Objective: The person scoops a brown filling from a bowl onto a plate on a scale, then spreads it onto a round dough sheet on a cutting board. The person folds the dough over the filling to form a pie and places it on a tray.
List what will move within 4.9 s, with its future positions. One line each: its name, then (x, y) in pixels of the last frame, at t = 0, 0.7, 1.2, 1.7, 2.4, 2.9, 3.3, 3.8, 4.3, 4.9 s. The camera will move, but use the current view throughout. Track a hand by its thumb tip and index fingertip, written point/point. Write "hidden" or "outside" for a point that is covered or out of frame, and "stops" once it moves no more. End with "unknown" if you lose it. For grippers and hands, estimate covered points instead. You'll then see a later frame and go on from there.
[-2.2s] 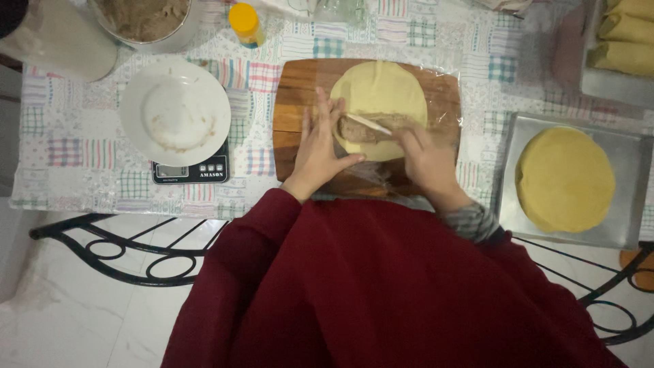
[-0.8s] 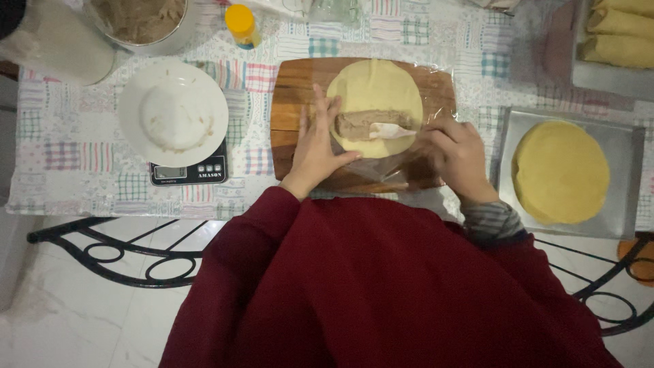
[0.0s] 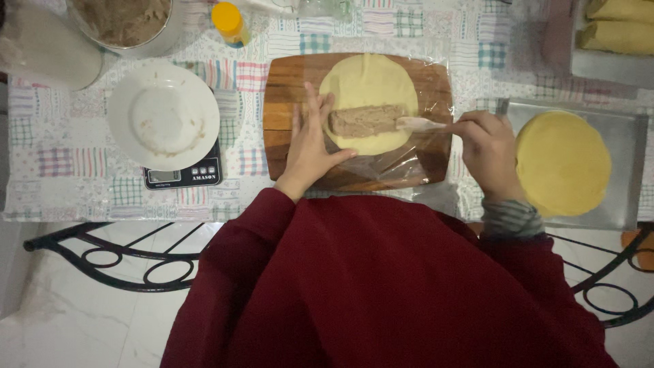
small white spatula: (427, 125) (396, 131) (378, 126) (413, 126) (415, 142) (369, 135) (356, 136) (370, 130) (376, 137) (384, 130)
right hand: (460, 129)/(452, 127) (431, 142)/(418, 134) (412, 141)/(402, 130) (428, 151)/(428, 143) (422, 174)/(421, 161) (386, 166)/(385, 155) (371, 168)/(372, 153) (393, 154)/(386, 143) (411, 145)/(399, 140) (417, 134)/(408, 131)

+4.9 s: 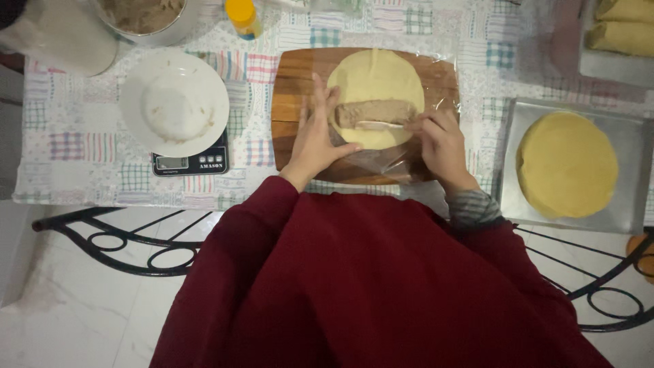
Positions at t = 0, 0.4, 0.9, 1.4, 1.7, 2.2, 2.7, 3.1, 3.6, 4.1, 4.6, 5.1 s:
small white spatula: (388, 125) (406, 124) (434, 121) (389, 120) (377, 120) (365, 136) (366, 131) (363, 126) (431, 119) (425, 106) (436, 53) (406, 18)
left hand: (362, 147)/(312, 76) (363, 148)/(314, 77) (363, 148)/(313, 78) (362, 148)/(313, 79) (360, 147)/(312, 78) (361, 149)/(310, 79) (361, 148)/(311, 79) (360, 148)/(309, 78) (362, 147)/(312, 78) (361, 139)/(312, 75) (342, 80)/(314, 24) (344, 66)/(314, 9)
right hand: (422, 129)/(412, 126) (441, 126)/(429, 125) (463, 127)/(457, 122) (420, 137)/(413, 125) (401, 141)/(394, 130) (390, 156)/(383, 147) (392, 155)/(386, 145) (386, 144)/(382, 135) (442, 143)/(441, 136) (444, 127)/(444, 122) (434, 76)/(435, 73) (391, 50)/(409, 44)

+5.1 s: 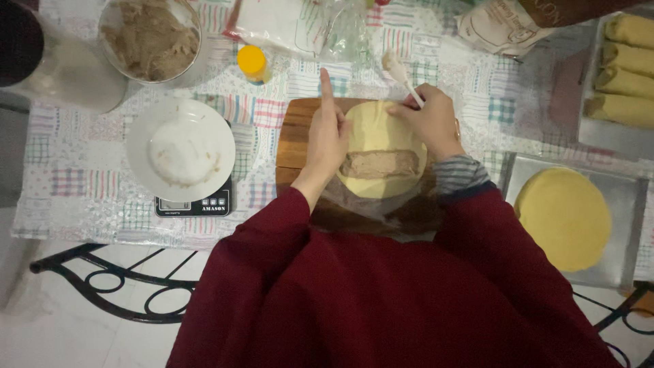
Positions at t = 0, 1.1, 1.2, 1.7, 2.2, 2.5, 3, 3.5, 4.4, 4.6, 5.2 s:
small white spatula: (407, 83) (408, 116) (419, 112) (431, 123) (419, 118) (413, 116) (438, 128) (452, 149) (470, 150) (459, 152) (483, 143)
left hand: (343, 123)/(317, 73) (348, 137)/(340, 96) (348, 137)/(339, 97) (349, 137)/(340, 97) (349, 138)/(341, 98) (349, 138)/(340, 99) (347, 137)/(339, 98) (345, 137)/(337, 99) (311, 167)/(295, 129) stops
right hand: (390, 111)/(408, 106) (429, 125)/(421, 114) (438, 124)/(431, 113) (453, 134)/(445, 124) (441, 127)/(434, 119) (438, 126)/(431, 118) (460, 142)/(455, 134) (464, 168)/(461, 157) (483, 172)/(483, 162) (473, 174)/(473, 167) (489, 163)/(489, 157)

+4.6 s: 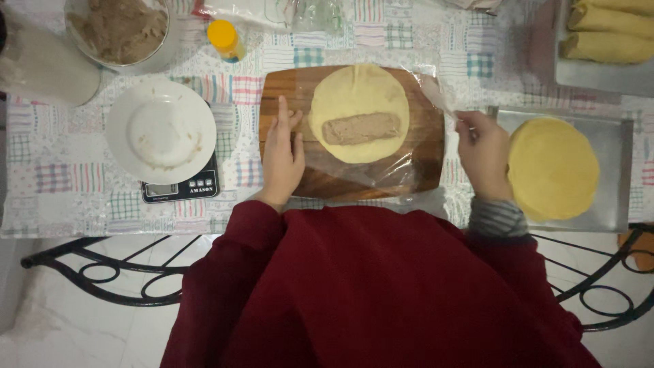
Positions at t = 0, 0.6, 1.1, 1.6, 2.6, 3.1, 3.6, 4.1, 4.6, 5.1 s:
small white spatula: (442, 104) (465, 94) (423, 119) (398, 132) (348, 81) (366, 64) (415, 92) (426, 147) (409, 155) (393, 157)
left hand: (299, 134)/(278, 96) (299, 136)/(277, 99) (297, 135)/(279, 99) (297, 136)/(278, 98) (302, 137)/(288, 99) (302, 135)/(288, 99) (305, 136)/(294, 99) (305, 136)/(291, 100) stops
right hand: (459, 124)/(458, 117) (473, 113)/(473, 107) (442, 137)/(440, 128) (418, 159)/(413, 149) (372, 83)/(364, 73) (394, 68)/(382, 61) (438, 107)/(437, 99) (443, 164)/(443, 157) (426, 167)/(426, 165) (409, 171)/(412, 170)

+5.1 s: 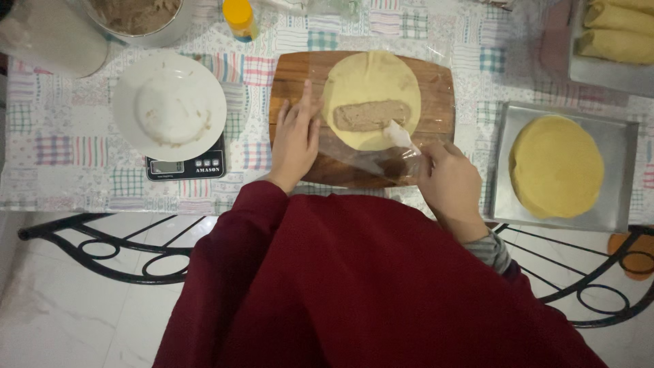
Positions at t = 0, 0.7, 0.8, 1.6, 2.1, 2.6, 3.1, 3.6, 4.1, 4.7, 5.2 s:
small white spatula: (408, 143) (380, 98) (370, 94) (359, 76) (379, 54) (360, 90) (424, 87) (418, 79) (424, 77) (448, 122) (433, 119)
left hand: (316, 119)/(304, 81) (318, 120)/(302, 80) (317, 118)/(302, 79) (316, 116)/(303, 76) (316, 116)/(303, 76) (316, 115)/(299, 75) (316, 118)/(308, 80) (315, 120)/(314, 83) (312, 124)/(319, 89) (313, 130)/(328, 109) (326, 137)/(325, 115)
right hand: (424, 157)/(426, 157) (410, 110)/(404, 100) (399, 101)/(392, 90) (387, 80)/(378, 75) (404, 67)/(398, 58) (391, 103)/(381, 95) (451, 104)/(447, 93) (446, 99)/(439, 84) (448, 97)/(447, 88) (466, 140)/(463, 133) (454, 146)/(445, 134)

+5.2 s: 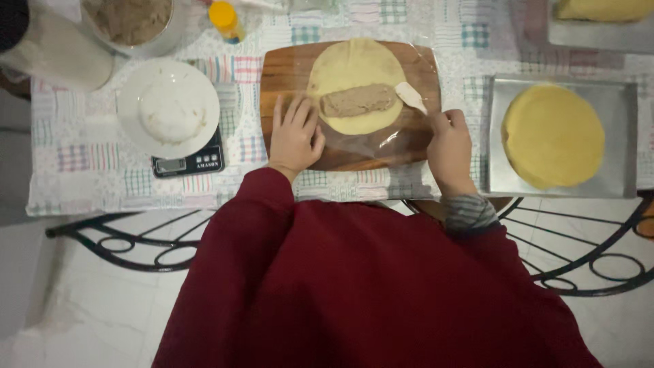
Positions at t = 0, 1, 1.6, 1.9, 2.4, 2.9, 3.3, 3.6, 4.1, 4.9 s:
small white spatula: (418, 103) (294, 126) (174, 135) stops
round yellow dough sheet with brown filling: (358, 87) (358, 87) (358, 87) (358, 87) (347, 70) (348, 75) (347, 80) (347, 77) (351, 73) (356, 78)
left hand: (318, 131)/(315, 109) (245, 184)/(235, 163) (248, 178)/(237, 158) (328, 127)/(313, 116) (326, 129)/(309, 110) (317, 118)/(298, 99) (297, 100)/(282, 97) (308, 110)/(291, 93) (334, 112)/(322, 93) (338, 115)/(314, 86)
right hand: (441, 128)/(431, 118) (308, 141)/(302, 127) (277, 103)/(262, 89) (328, 64)/(320, 60) (308, 79)/(299, 79) (310, 82)/(299, 82) (313, 81)/(301, 82) (311, 84)/(305, 83) (334, 72)/(325, 75) (334, 77)/(315, 66)

